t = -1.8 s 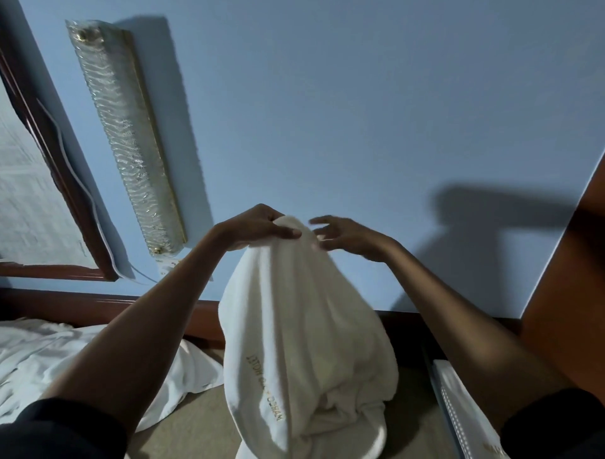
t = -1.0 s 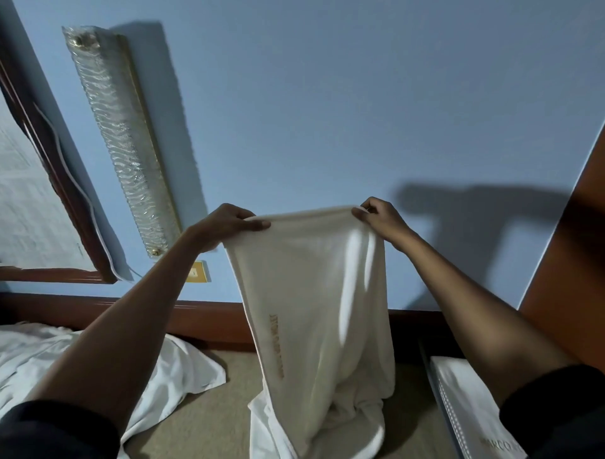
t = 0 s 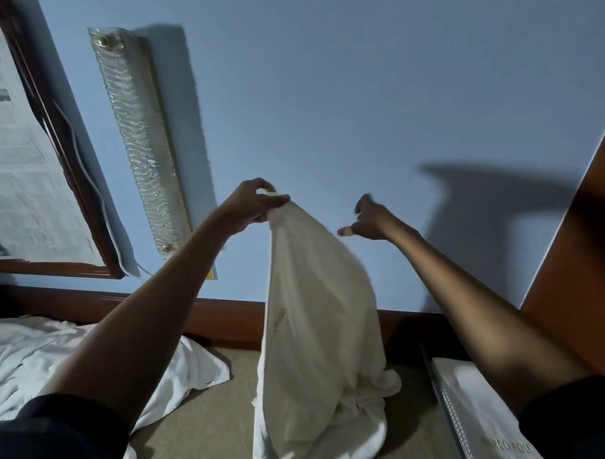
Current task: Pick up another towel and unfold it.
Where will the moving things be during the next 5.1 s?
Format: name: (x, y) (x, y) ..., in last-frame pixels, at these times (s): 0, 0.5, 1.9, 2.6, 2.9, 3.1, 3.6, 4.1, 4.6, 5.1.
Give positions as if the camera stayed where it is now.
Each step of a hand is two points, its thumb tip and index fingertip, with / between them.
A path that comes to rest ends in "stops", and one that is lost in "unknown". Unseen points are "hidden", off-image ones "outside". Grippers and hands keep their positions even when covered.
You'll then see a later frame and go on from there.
white towel with gold lettering: (321, 341) (335, 342) (315, 350) (329, 308) (311, 323) (315, 323) (313, 330) (313, 382) (298, 365) (306, 389)
left hand: (287, 198)/(276, 197) (297, 178)/(298, 173) (303, 191)/(305, 189) (228, 164)/(234, 162) (293, 185)/(291, 197) (314, 209)/(299, 226) (227, 188)/(228, 206) (317, 289)/(310, 295) (259, 232)/(255, 241) (306, 306)/(301, 315)
right hand: (337, 235)/(355, 220) (346, 216)/(347, 231) (318, 217)/(316, 203) (332, 200)/(343, 217) (321, 195)/(330, 210) (320, 198)/(327, 212) (329, 245)/(362, 251) (304, 256)/(338, 274) (316, 326)/(325, 337) (302, 277)/(325, 294)

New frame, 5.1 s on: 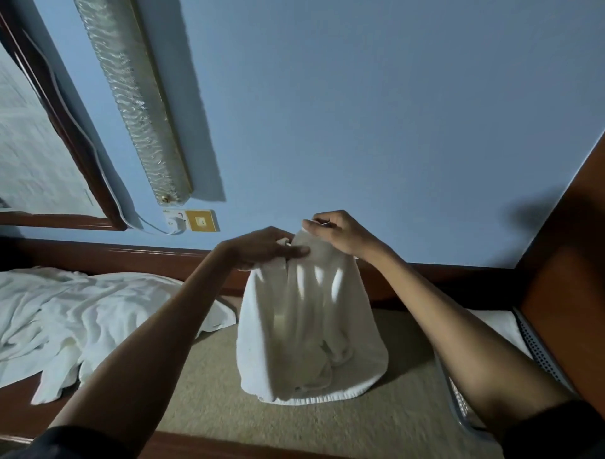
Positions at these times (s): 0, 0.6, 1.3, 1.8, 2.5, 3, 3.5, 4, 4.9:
white towel with gold lettering: (307, 326) (304, 306) (291, 287) (290, 306) (287, 277) (290, 306) (294, 311) (280, 289) (219, 275)
left hand: (308, 251)/(302, 260) (270, 214)/(261, 218) (251, 174)/(246, 190) (307, 239)/(309, 230) (270, 181)/(261, 193) (292, 217)/(301, 218) (308, 219)/(308, 222) (266, 187)/(276, 177) (41, 115)/(51, 104)
right hand: (303, 222)/(326, 239) (324, 228)/(354, 242) (319, 203)/(352, 219) (292, 207)/(322, 223) (328, 208)/(355, 212) (316, 219)/(312, 219) (320, 217)/(316, 226) (314, 224)/(340, 231) (351, 194)/(393, 199)

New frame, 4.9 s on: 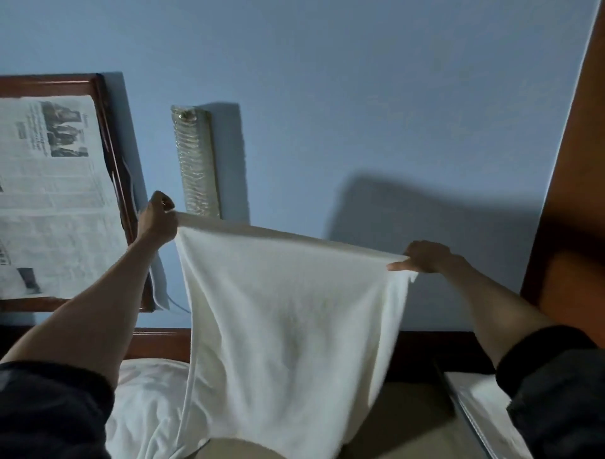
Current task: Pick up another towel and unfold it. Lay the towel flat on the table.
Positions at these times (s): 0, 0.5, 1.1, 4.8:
white towel with gold lettering: (288, 336) (276, 346) (275, 351) (346, 444)
left hand: (166, 217)/(172, 209) (127, 237)/(138, 230) (111, 246)/(122, 237) (273, 367)/(263, 364)
right hand: (384, 267)/(415, 270) (415, 252)/(420, 236) (444, 226)/(446, 233) (407, 372)/(407, 369)

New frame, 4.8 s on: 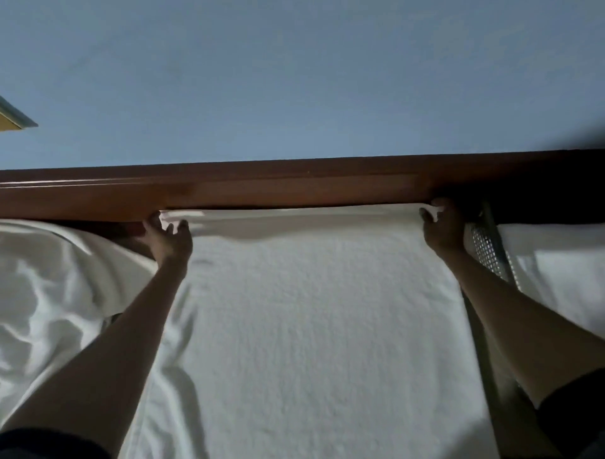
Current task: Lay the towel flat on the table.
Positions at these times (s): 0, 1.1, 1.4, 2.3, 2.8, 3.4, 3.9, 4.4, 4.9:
white towel with gold lettering: (312, 336) (312, 337) (303, 347) (298, 355) (300, 362) (302, 382) (300, 391) (300, 397) (280, 390)
left hand: (185, 224)/(167, 217) (339, 250)/(330, 223) (312, 271)/(308, 243) (211, 331)/(202, 298) (174, 333)/(163, 305) (146, 413)/(125, 383) outside/(129, 448) outside outside
right hand: (425, 217)/(427, 212) (419, 234)/(433, 221) (337, 263)/(345, 246) (265, 300)/(280, 275) (277, 348)/(293, 321) (291, 435)/(308, 398) (293, 442)/(310, 407) (295, 444)/(312, 414) (294, 444)/(309, 412)

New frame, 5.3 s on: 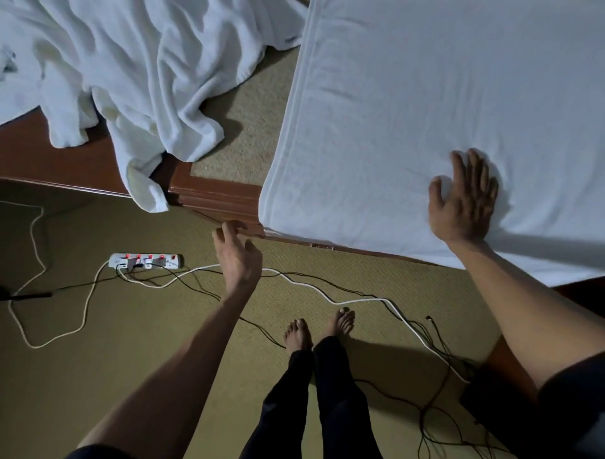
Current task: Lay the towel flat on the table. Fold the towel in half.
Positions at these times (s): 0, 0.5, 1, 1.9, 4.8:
white towel with gold lettering: (444, 118) (467, 123) (479, 129) (467, 151) (483, 79)
left hand: (248, 247)/(243, 230) (414, 169)/(407, 147) (429, 182)/(419, 147) (341, 234)/(336, 239) (353, 47)/(359, 53)
right hand: (444, 178)/(463, 154) (450, 176)/(465, 154) (567, 210)/(586, 184) (547, 264)/(518, 263) outside

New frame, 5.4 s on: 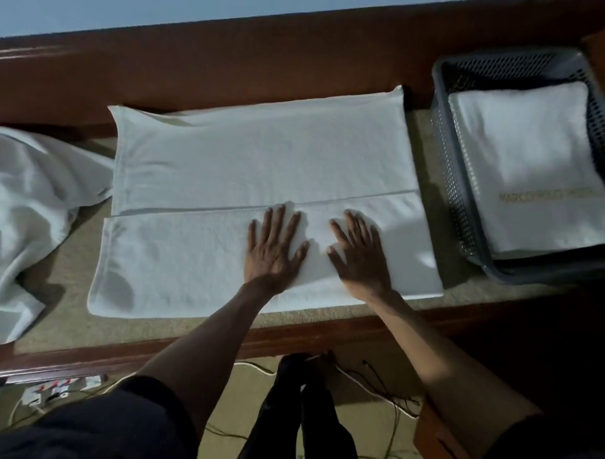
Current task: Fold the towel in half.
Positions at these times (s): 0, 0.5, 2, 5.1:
white towel with gold lettering: (265, 208) (266, 210) (258, 205) (259, 264)
left hand: (304, 244)/(295, 212) (304, 243)/(295, 212) (132, 199)/(121, 188) (102, 317)/(103, 325)
right hand: (330, 248)/(334, 221) (397, 220)/(412, 199) (335, 194)/(341, 196) (435, 299)/(446, 286)

